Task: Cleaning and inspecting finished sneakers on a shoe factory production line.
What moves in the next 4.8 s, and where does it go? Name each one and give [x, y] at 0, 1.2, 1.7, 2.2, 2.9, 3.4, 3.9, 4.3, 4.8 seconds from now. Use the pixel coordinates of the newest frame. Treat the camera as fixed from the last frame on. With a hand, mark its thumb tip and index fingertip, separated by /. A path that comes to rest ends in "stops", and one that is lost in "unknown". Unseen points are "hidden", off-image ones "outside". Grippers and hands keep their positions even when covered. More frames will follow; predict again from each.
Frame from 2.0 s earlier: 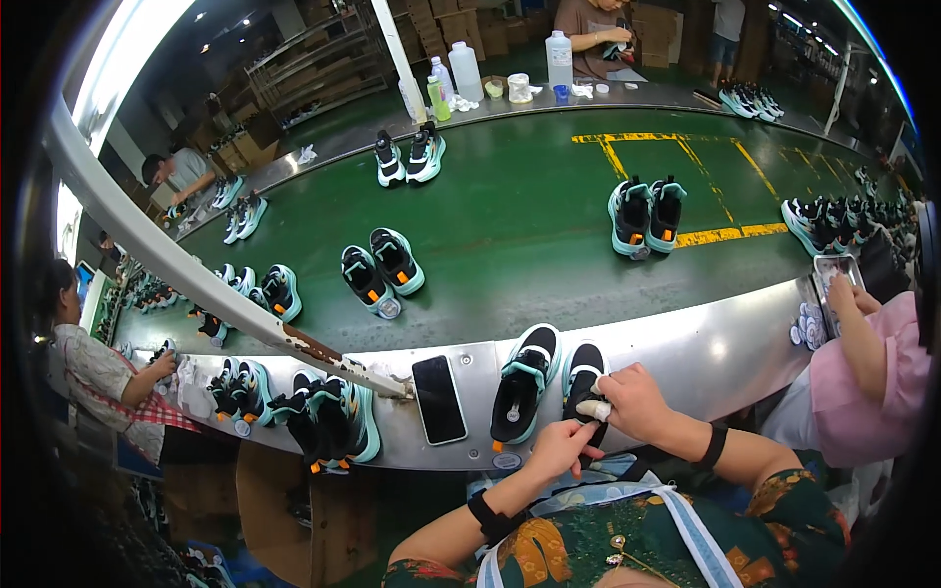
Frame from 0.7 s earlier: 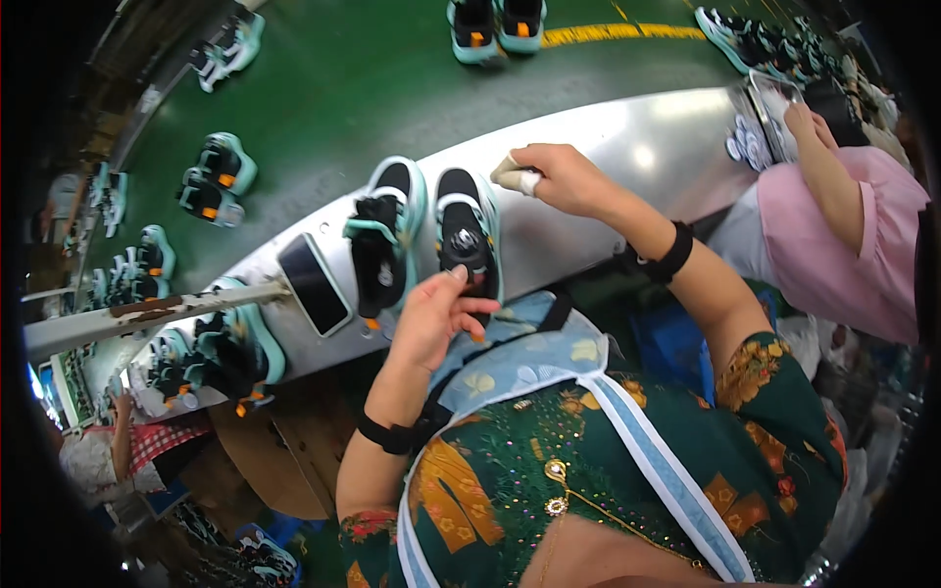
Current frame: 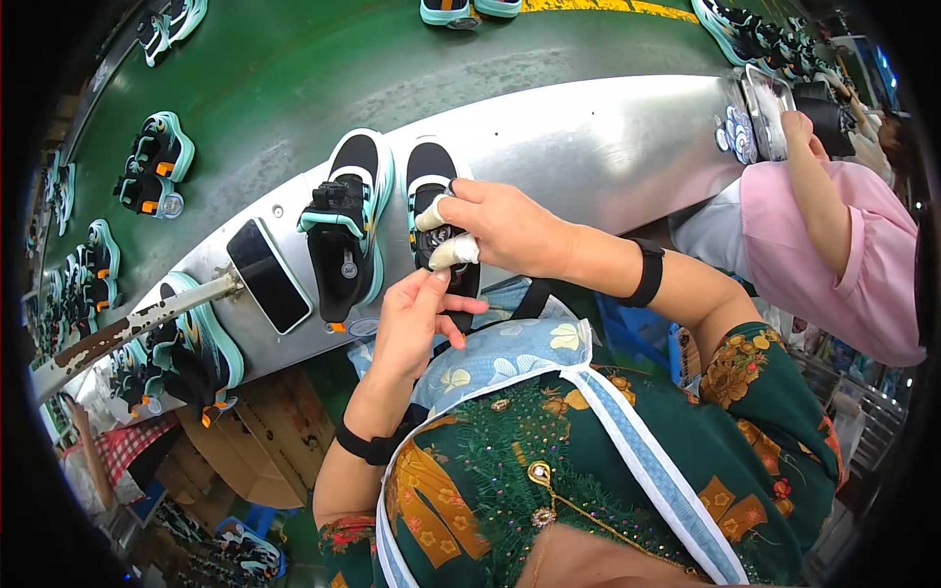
black and mint sneaker: [347, 228] [360, 226] [367, 237] [372, 239] [377, 232] [379, 229] [358, 228] [344, 247] [343, 248]
black and mint sneaker: [440, 228] [464, 254] stops
left hand: [444, 266]/[465, 272] [317, 233]/[327, 224] [333, 259]/[359, 269] [361, 266]/[374, 278] [371, 266]/[380, 256] [377, 263]/[384, 253] [371, 269]/[393, 271] [362, 279]/[387, 280] [354, 281]/[383, 280]
right hand: [444, 257]/[424, 225] [365, 236]/[339, 228] [375, 248]/[344, 236] [383, 272]/[344, 245] [364, 240]/[360, 216] [364, 237]/[364, 212] [366, 266]/[355, 230] [352, 274]/[337, 244] [352, 275]/[329, 257]

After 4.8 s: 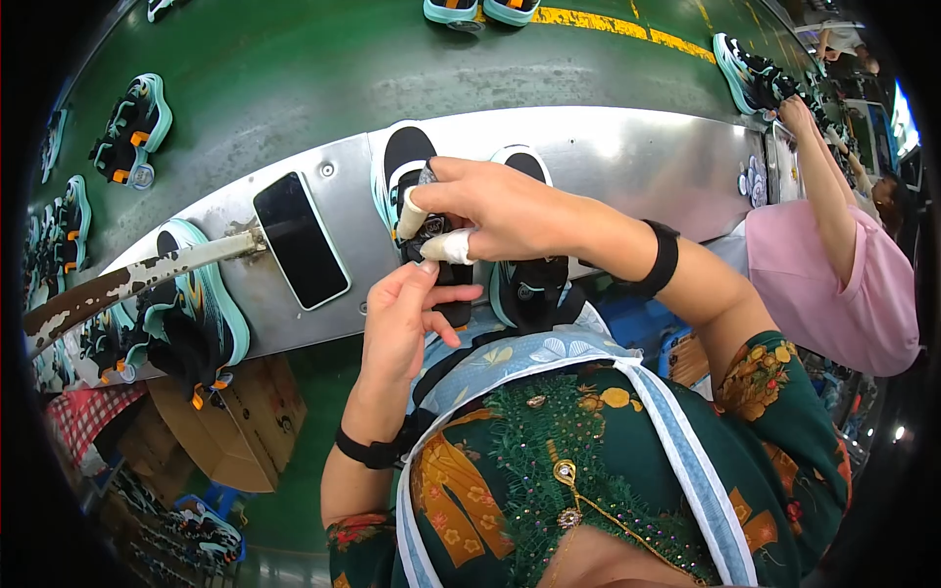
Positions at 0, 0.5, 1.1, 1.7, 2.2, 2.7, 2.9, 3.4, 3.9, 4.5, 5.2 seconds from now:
black and mint sneaker: [422, 223] [427, 218] [421, 212] [397, 182] [394, 152] [238, 41] stops
black and mint sneaker: [529, 247] [529, 247] [529, 247] [489, 218] [483, 194] [299, 16] [294, 30] stops
black and mint sneaker: [450, 9] [450, 9] [450, 9] [450, 9] [450, 9] [450, 9] outside [502, 165] [474, 171] stops
black and mint sneaker: [512, 9] [512, 9] [512, 9] [512, 9] [512, 9] outside [490, 2] [576, 218] [545, 246] [553, 245] [577, 236]
left hand: [428, 260]/[455, 263] [434, 261]/[458, 275] [424, 263]/[444, 264] [459, 256]/[453, 210] [432, 222]/[433, 175] outside [409, 32]/[397, 18] [478, 267]/[470, 236] [483, 247]/[477, 228] [490, 251]/[490, 230] [545, 254]/[536, 270]
right hand: [437, 253]/[413, 229] [452, 240]/[441, 208] [485, 200]/[467, 158] [532, 254]/[505, 199] [504, 200]/[502, 164] [456, 40]/outside [463, 45]/[469, 33] [569, 298]/[547, 283] [560, 267]/[505, 229] [546, 280]/[516, 241] [550, 249]/[530, 234]

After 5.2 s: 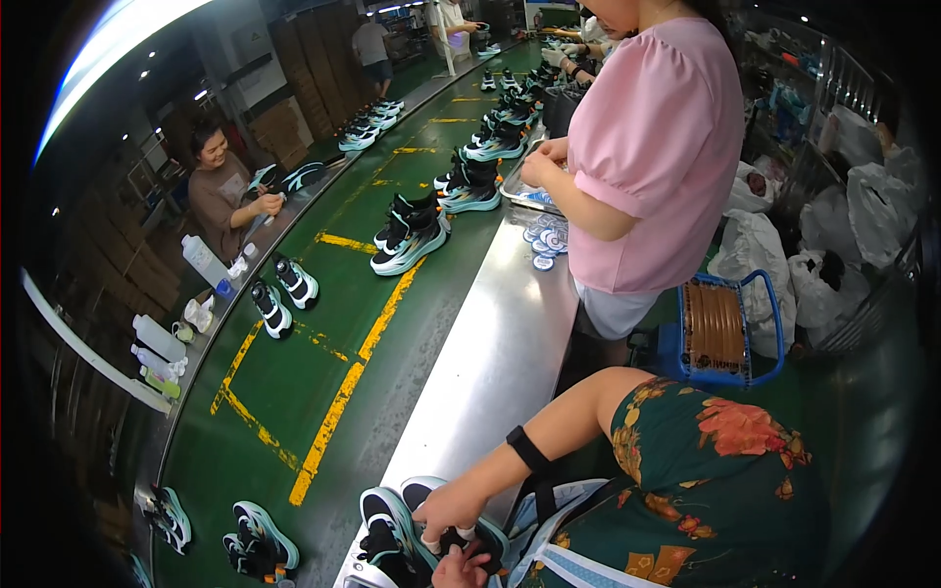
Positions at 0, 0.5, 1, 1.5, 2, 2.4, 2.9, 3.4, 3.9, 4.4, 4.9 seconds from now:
black and mint sneaker: [391, 539] [391, 539] [391, 539] [391, 539] [391, 539] [391, 539] [391, 539] [391, 539] [391, 539] [432, 497] [446, 489]
black and mint sneaker: [453, 526] [453, 518] [451, 508] [449, 502] [455, 491] [457, 489] [449, 463] [453, 461] [451, 456] [492, 340] [492, 340]
left hand: [459, 544]/[479, 545] [471, 539]/[481, 533] [477, 531]/[490, 527] [482, 521]/[497, 520] [490, 515]/[500, 511] [490, 514]/[498, 508] [470, 491]/[492, 485] [475, 489]/[493, 483] [479, 479]/[500, 476] [428, 519]/[419, 518] [425, 511]/[422, 505]
right hand: [463, 535]/[441, 544] [456, 538]/[448, 523] [464, 524]/[454, 511] [471, 511]/[452, 503] [485, 507]/[462, 505] [474, 513]/[463, 506] [479, 430]/[473, 428] [473, 481]/[463, 476] [479, 459]/[455, 457] [488, 415]/[467, 407] [457, 500]/[425, 505]

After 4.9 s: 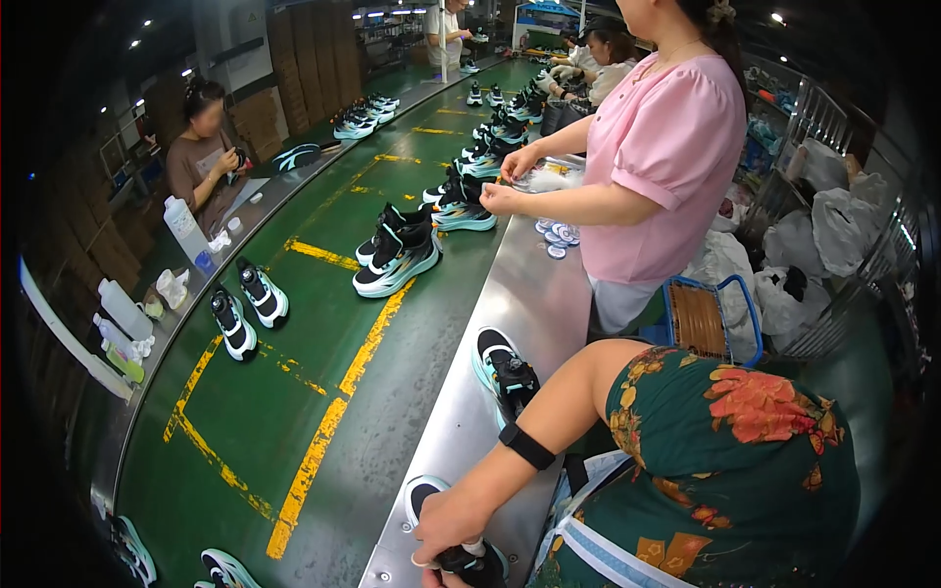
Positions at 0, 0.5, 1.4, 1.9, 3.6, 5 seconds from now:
black and mint sneaker: [453, 538] [454, 536] [460, 528] [463, 524] [470, 506] [479, 492]
left hand: [440, 567]/[431, 559] [442, 570]/[440, 562] [467, 552]/[471, 547] unknown
right hand: [473, 553]/[438, 560] [468, 545]/[445, 550] [475, 544]/[452, 551] [475, 536]/[457, 542] [470, 529]/[458, 520] [497, 498]/[481, 489]

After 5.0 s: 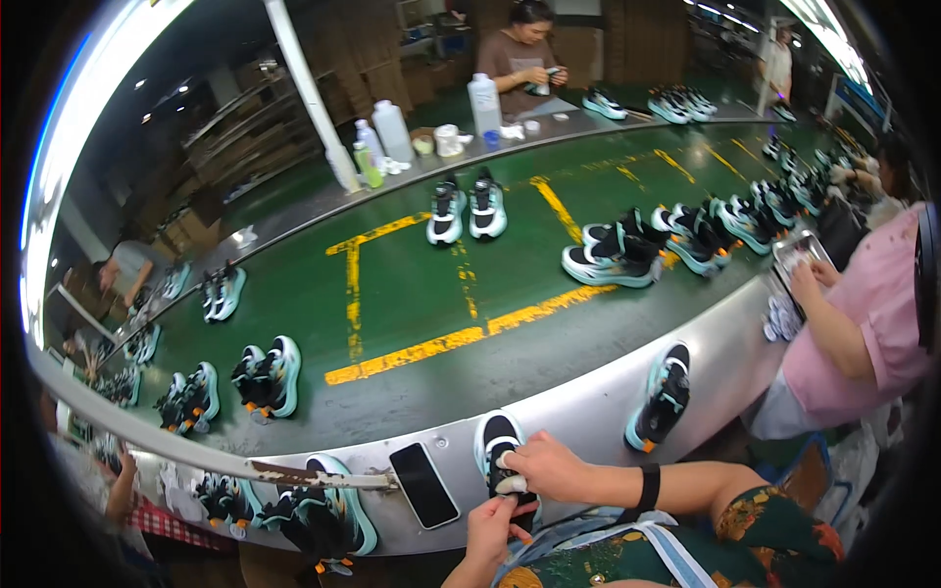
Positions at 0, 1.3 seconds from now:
black and mint sneaker: [506, 467] [546, 454]
left hand: [513, 497]/[525, 498] [556, 460]/[566, 464]
right hand: [508, 483]/[508, 467] [550, 457]/[537, 443]

